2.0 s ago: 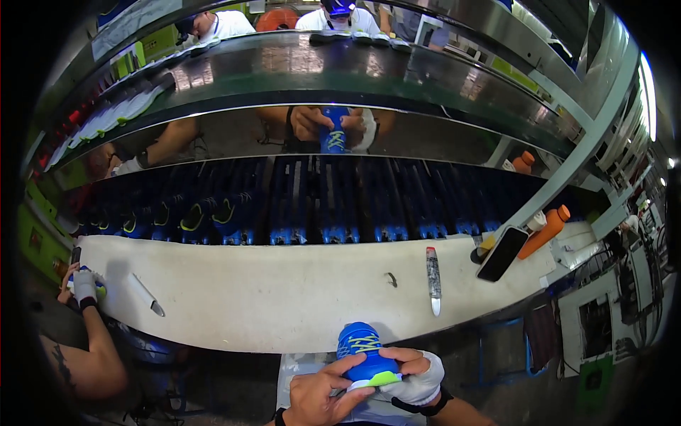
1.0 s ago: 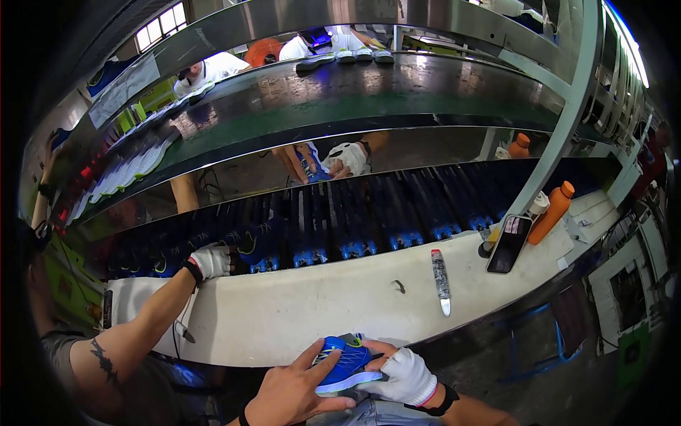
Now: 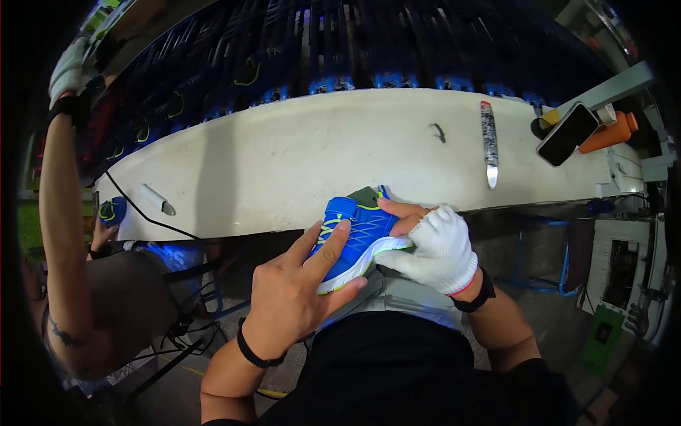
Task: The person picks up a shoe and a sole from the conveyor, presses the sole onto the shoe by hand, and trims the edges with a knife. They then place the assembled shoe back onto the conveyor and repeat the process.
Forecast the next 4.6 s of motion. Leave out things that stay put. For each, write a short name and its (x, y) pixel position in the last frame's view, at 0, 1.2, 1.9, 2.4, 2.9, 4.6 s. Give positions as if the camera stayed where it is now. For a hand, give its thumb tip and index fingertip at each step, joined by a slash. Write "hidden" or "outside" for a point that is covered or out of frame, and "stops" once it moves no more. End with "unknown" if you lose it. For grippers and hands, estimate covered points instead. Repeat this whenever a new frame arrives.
blue shoe with yellow laces: (353, 229) (425, 221) (335, 156) (397, 141) (455, 213) (418, 209)
white and green sole: (362, 262) (433, 265) (368, 156) (420, 123) hidden (425, 243)
left hand: (361, 285)/(347, 224) (400, 257)/(391, 235) (356, 202)/(340, 128) (401, 184)/(368, 124) (426, 206)/(430, 168) (436, 262)/(434, 205)
right hand: (385, 259)/(399, 238) (427, 296)/(453, 251) (388, 133)/(381, 94) (440, 107)/(399, 90) (426, 193)/(438, 124) (422, 241)/(438, 216)

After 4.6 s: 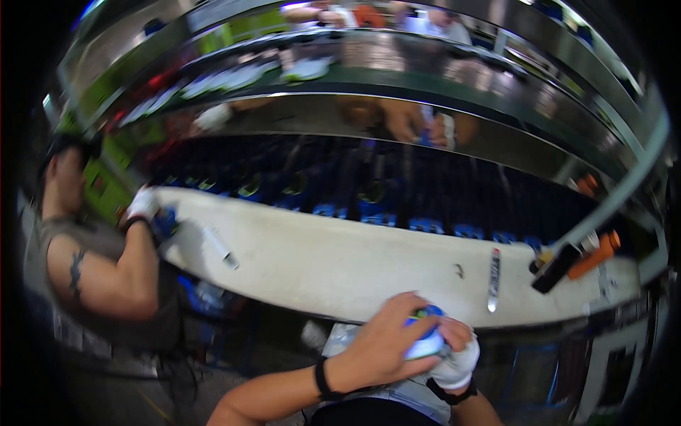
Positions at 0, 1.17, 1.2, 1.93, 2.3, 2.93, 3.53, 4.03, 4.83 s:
blue shoe with yellow laces: (425, 323) (404, 335) (404, 335) (453, 336) (435, 327) hidden (563, 0) (563, 0) hidden
white and green sole: (426, 347) (409, 364) (408, 365) (455, 369) (433, 351) (607, 41) hidden hidden hidden
blue shoe with yellow laces: (372, 192) (372, 192) (372, 192) (372, 192) (388, 189) (369, 288) (430, 305) (405, 313) (412, 314)
white and green sole: (305, 70) (305, 70) (305, 70) (305, 70) (305, 70) (305, 70) (330, 63) (486, 286) (413, 346)
left hand: (432, 361)/(438, 318) (406, 374)/(413, 343) (406, 374)/(413, 344) (420, 210)/(413, 181) (388, 205)/(375, 181) (362, 288)/(366, 266) (428, 314)/(442, 289) (398, 330)/(402, 311) (409, 357)/(388, 339)
right hand: (423, 349)/(439, 330) (417, 358)/(426, 343) (419, 357)/(426, 341) (437, 380)/(485, 331) (431, 342)/(454, 318) unknown

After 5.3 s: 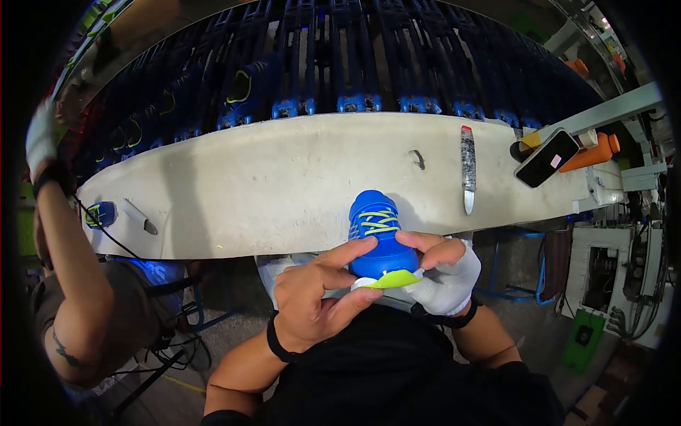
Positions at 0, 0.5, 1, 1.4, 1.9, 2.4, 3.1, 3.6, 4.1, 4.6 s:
blue shoe with yellow laces: (378, 234) (357, 239) (327, 240) (319, 242) (328, 243) (400, 262) (375, 274) (369, 280) (326, 201) (383, 183)
white and green sole: (388, 280) (356, 289) (333, 275) (320, 273) (337, 275) (404, 302) (380, 332) (379, 317) (375, 178) (411, 167)
left hand: (381, 290)/(348, 282) (337, 273)/(346, 256) (322, 292)/(316, 241) (314, 285)/(291, 249) (329, 289)/(312, 254) (396, 296)/(373, 272) (375, 329)/(371, 319) (324, 278)/(331, 253) (341, 241)/(322, 170) (381, 223)/(357, 160)
right hand: (390, 289)/(422, 266) (355, 294)/(373, 276) (356, 281)/(370, 260) (345, 274)/(363, 255) (360, 270)/(379, 251) (384, 329)/(407, 267) (378, 351)/(381, 310) (465, 265)/(441, 253) (345, 200)/(347, 135) (440, 157)/(397, 126)

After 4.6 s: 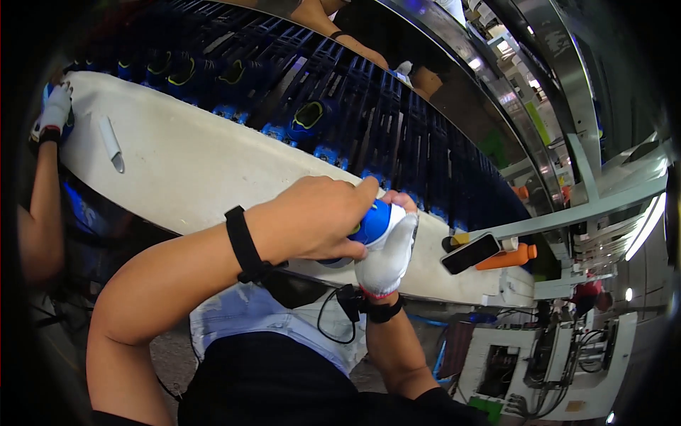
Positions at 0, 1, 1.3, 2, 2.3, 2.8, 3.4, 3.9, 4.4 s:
blue shoe with yellow laces: (370, 224) (271, 259) (271, 269) (284, 263) (275, 260) (266, 266) (246, 261) (274, 263) (352, 293)
white and green sole: (395, 219) (277, 295) (277, 301) (285, 290) (273, 297) (267, 298) (245, 299) (273, 296) (340, 323)
knife with patterned handle: (411, 241) (411, 241) (411, 241) (397, 235) (359, 246) (353, 245) (327, 253) (386, 226) (408, 236)
left hand: (355, 252)/(357, 202) (279, 323)/(281, 247) (274, 314)/(275, 265) (257, 299)/(284, 238) (257, 303)/(285, 240) (250, 305)/(273, 243) (243, 301)/(266, 246) (253, 304)/(277, 243) (333, 325)/(366, 254)
right hand: (417, 219)/(390, 192) (286, 296)/(305, 249) (285, 307)/(303, 260) (377, 250)/(385, 230) (399, 234)/(368, 225) (392, 226)/(354, 245) (357, 222)/(337, 242) (373, 233)/(394, 220) (318, 340)/(382, 272)

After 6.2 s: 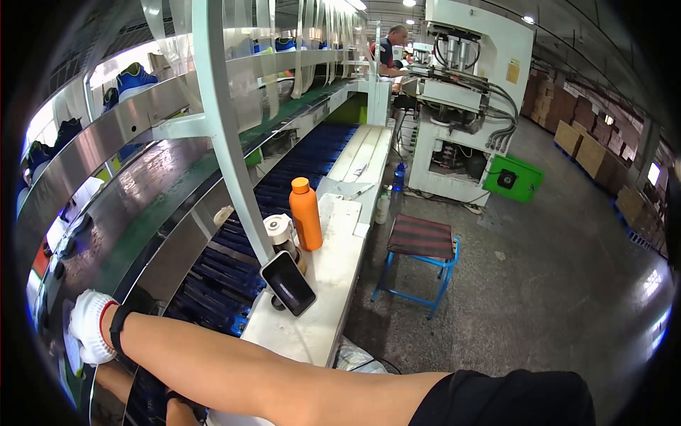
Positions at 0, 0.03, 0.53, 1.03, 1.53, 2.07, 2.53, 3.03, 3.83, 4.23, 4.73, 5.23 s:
white and green sole: (72, 343) (73, 343) (74, 344) (82, 338) (272, 399) outside outside outside outside outside outside outside
left hand: (210, 350)/(201, 335) (211, 355)/(202, 341) outside outside outside outside outside outside outside outside outside outside
right hand: (93, 351)/(92, 337) (94, 351)/(94, 337) (90, 364)/(87, 340) (91, 355)/(90, 335) (279, 399)/(264, 370) outside outside outside outside outside outside (278, 399)/(276, 403)

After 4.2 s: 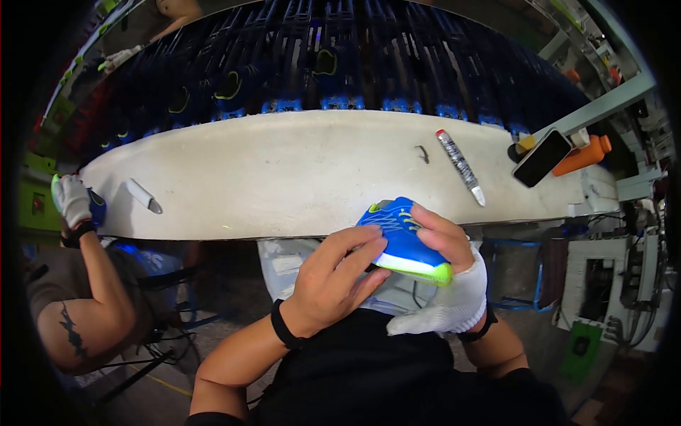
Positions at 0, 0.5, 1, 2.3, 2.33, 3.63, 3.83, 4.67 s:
blue shoe with yellow laces: (399, 234) (400, 236) (374, 220) (454, 207) (451, 210) (321, 222) (334, 230) (424, 249)
white and green sole: (413, 269) (416, 278) (398, 248) hidden hidden (326, 259) (336, 267) (430, 299)
left hand: (381, 273)/(382, 238) (391, 283)/(378, 268) (351, 252)/(357, 202) (430, 221)/(427, 173) (429, 223)/(427, 175) (322, 265)/(331, 207) (321, 271)/(336, 229) (376, 102)/(365, 57)
right hand: (382, 309)/(413, 229) (395, 301)/(419, 255) (463, 191)/(436, 188) (458, 164)/(441, 124) (447, 170)/(439, 128) (342, 266)/(336, 239) (345, 278)/(348, 184) (390, 317)/(447, 247)

